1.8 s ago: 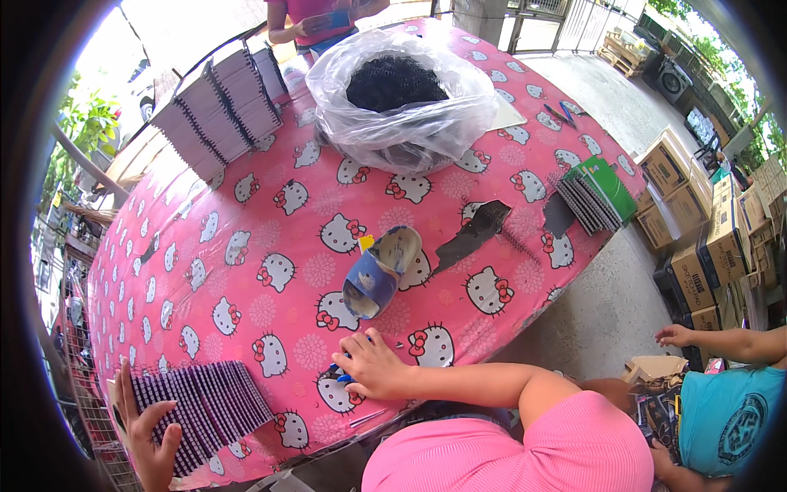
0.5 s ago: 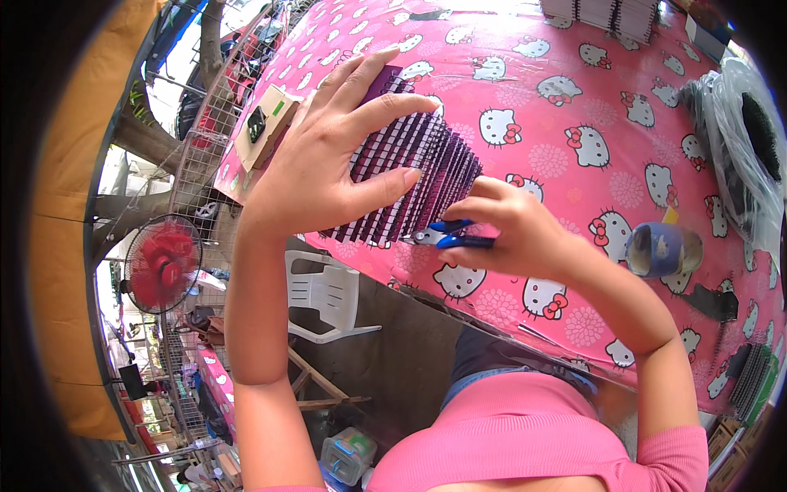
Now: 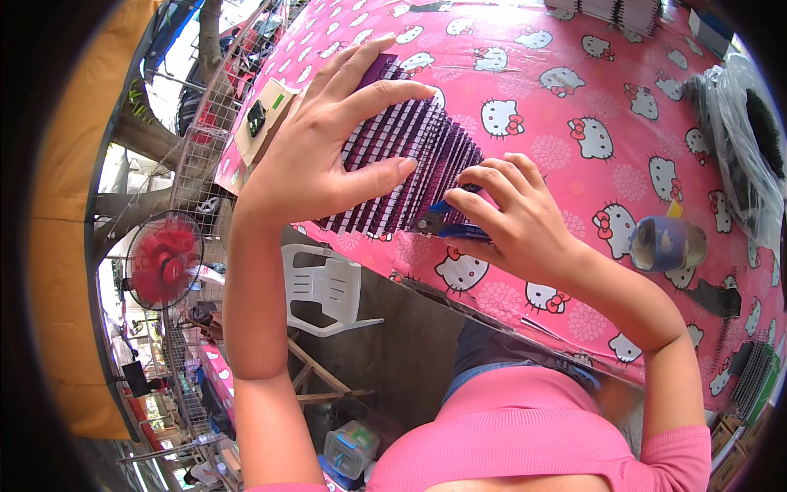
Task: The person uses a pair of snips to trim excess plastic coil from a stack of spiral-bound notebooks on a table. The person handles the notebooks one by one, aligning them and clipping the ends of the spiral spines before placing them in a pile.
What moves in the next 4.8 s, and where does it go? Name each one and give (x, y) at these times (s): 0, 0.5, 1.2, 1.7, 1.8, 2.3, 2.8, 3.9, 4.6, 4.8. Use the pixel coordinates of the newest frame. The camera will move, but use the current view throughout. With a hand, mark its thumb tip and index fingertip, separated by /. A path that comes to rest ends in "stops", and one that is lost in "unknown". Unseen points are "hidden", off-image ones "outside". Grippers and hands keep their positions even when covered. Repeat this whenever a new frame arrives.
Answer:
blue-handled snips: (450, 223) (466, 228) (467, 230) (470, 234) (469, 237) (449, 224) (463, 234) (458, 233) (470, 234) (470, 233)
stack of purple spiral notebooks: (400, 162) (405, 158) (381, 145) stops
left hand: (396, 166)/(420, 89) (401, 163)/(424, 93) (405, 150)/(410, 78) (382, 226)/(450, 191) (385, 226)/(447, 200) (385, 218)/(406, 197) (379, 212)/(441, 187) (394, 224)/(452, 196) (395, 229)/(447, 194) (397, 226)/(448, 191)
right hand: (454, 236)/(460, 196) (471, 246)/(471, 203) (470, 250)/(472, 208) (475, 253)/(481, 211) (471, 253)/(477, 210) (464, 229)/(462, 207) (458, 249)/(470, 213) (466, 246)/(478, 227) (470, 253)/(483, 214) (466, 246)/(480, 221)

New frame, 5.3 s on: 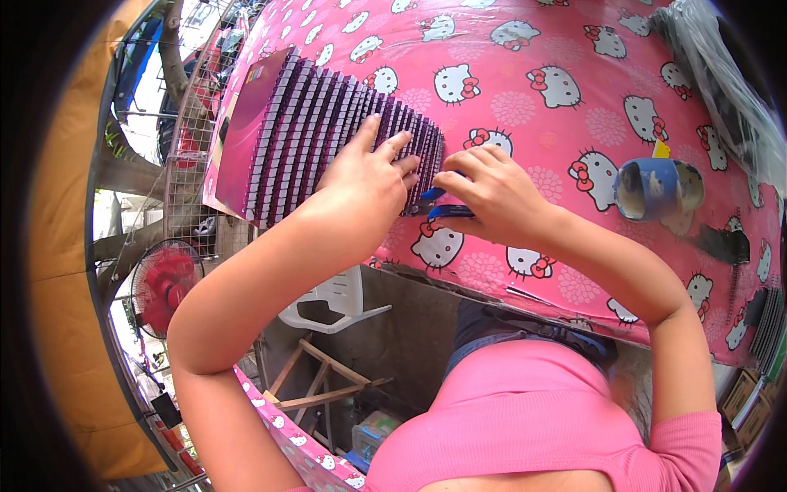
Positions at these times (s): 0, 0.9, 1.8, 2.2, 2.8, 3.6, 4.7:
blue-handled snips: (438, 205) (452, 219) (446, 207) (454, 205) (463, 219) (469, 213) (470, 212)
left hand: (372, 209)/(411, 173) (381, 211)/(428, 178) (383, 204)/(420, 173) (392, 203)/(434, 174) (399, 206)/(435, 178) (403, 201)/(426, 182) (403, 207)/(429, 186)
right hand: (446, 221)/(445, 184) (443, 220)/(457, 211) (454, 221)/(448, 186) (454, 221)/(461, 199) (451, 222)/(472, 218) (449, 212)/(471, 207) (454, 209)/(481, 206)

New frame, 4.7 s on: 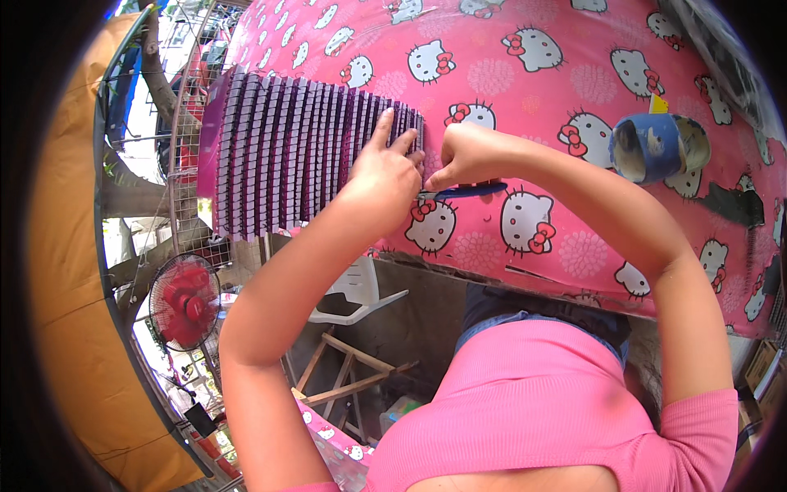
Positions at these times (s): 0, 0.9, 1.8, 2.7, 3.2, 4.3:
blue-handled snips: (457, 192) (459, 191) (438, 191) (437, 188) (510, 93) (518, 99)
stack of purple spiral notebooks: (305, 154) (305, 154) (305, 154) (305, 154) (302, 153) (345, 118)
left hand: (389, 196)/(415, 170) (401, 195)/(428, 167) (391, 210)/(414, 176) (347, 242)/(340, 230) (343, 211)/(368, 187) (350, 189)/(365, 183)
right hand: (440, 191)/(469, 184) (440, 195)/(464, 181) (441, 196)/(436, 167) (450, 197)/(458, 177) (537, 113)/(525, 72) (468, 59)/(462, 56)

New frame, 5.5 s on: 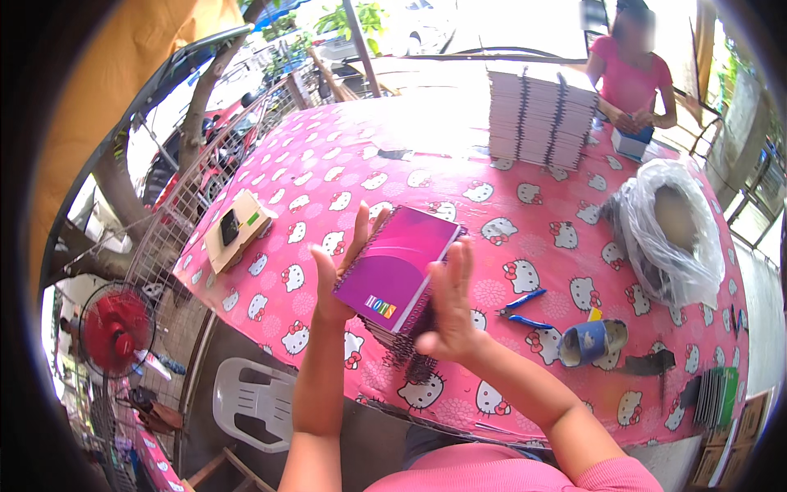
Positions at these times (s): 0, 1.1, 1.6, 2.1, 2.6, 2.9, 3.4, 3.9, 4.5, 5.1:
blue-handled snips: (519, 311) (524, 312) (541, 286) (538, 274) (513, 269) (502, 267) (507, 267) (494, 277) (500, 279) (516, 283)
stack of purple spiral notebooks: (398, 280) (385, 294) (419, 249) (439, 243) stops
left hand: (299, 243)/(363, 202) (357, 339)/(395, 326) (406, 300)/(434, 292) (464, 288)/(434, 266) (452, 280)/(440, 276) (451, 280)/(439, 280) (451, 280)/(436, 281) (450, 280)/(427, 274) (449, 285)/(427, 280) (450, 287)/(426, 277)
right hand: (419, 348)/(433, 257) (515, 329)/(522, 283) (534, 298)/(540, 284) (516, 289)/(522, 254) (487, 287)/(493, 247) (483, 283)/(514, 258) (485, 283)/(513, 251) (477, 297)/(503, 266) (487, 296)/(516, 277) (494, 290)/(522, 264)

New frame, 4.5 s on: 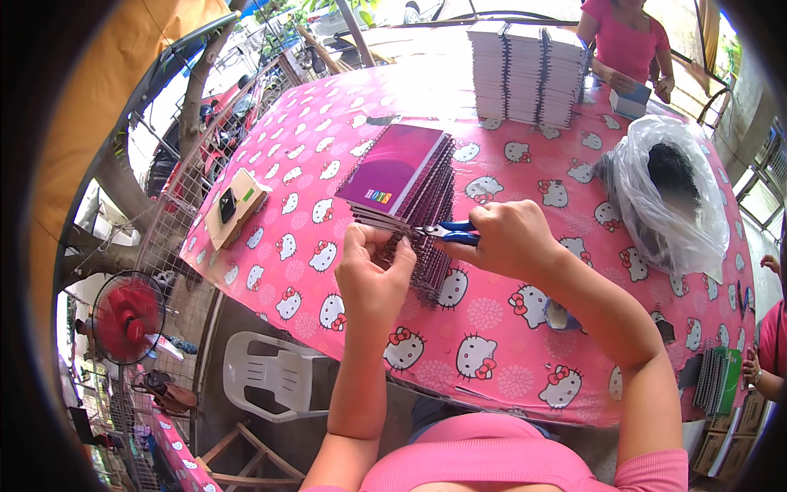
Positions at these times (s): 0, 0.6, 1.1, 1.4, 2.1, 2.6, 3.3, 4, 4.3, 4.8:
blue-handled snips: (450, 232) (465, 235) (454, 237) (462, 249) (450, 258) (456, 262) (480, 276) (529, 263) (524, 268) (521, 265)
bunch of black coil clippings: (382, 253) (382, 254) (384, 257) (384, 261) (389, 267) (386, 270) (355, 285) (357, 323) (342, 310) (332, 313)
left hand: (406, 241)/(385, 237) (409, 243)/(386, 234) (410, 246)/(388, 235) (412, 254)/(389, 244) (415, 263)/(388, 249) (411, 264)/(388, 255) (374, 275)/(358, 260) (343, 296)/(346, 283) (325, 286)/(334, 277) (323, 285)/(335, 276)
right hand: (451, 253)/(485, 234) (455, 246)/(489, 219) (447, 242)/(481, 221) (456, 257)/(490, 242) (451, 268)/(481, 253) (452, 276)/(484, 261) (470, 299)/(491, 268) (514, 274)/(535, 258) stops

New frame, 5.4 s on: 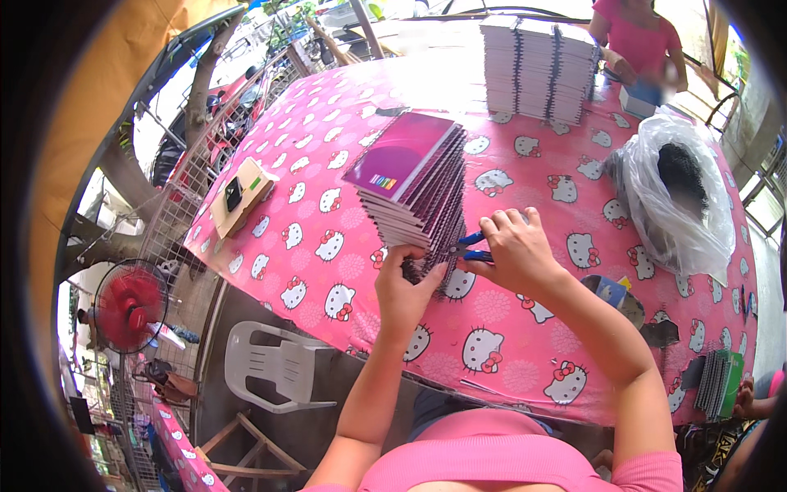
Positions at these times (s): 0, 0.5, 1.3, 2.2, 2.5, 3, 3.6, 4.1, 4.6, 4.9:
blue-handled snips: (469, 248) (463, 250) (470, 261) (470, 264) (462, 267) (469, 273) (466, 269) (464, 274) (467, 278) (474, 277)
bunch of black coil clippings: (414, 269) (415, 272) (399, 272) (400, 276) (406, 276) (403, 279) (409, 279) (413, 281) (418, 284) (417, 287)
left hand: (436, 264)/(419, 253) (436, 262)/(423, 255) (421, 262)/(408, 258) (422, 266)/(409, 262) (425, 267)/(409, 261) (424, 270)/(407, 265) (430, 272)/(410, 263) (434, 276)/(410, 265) (440, 280)/(418, 270) (438, 283)/(417, 273)
right hand: (465, 264)/(486, 226) (460, 265)/(484, 231) (466, 276)/(495, 259) (463, 275)/(488, 254) (459, 283)/(485, 269) (464, 284)/(490, 269) (460, 276)/(484, 258) (457, 285)/(482, 267) (460, 291)/(485, 276) (467, 284)/(492, 262)

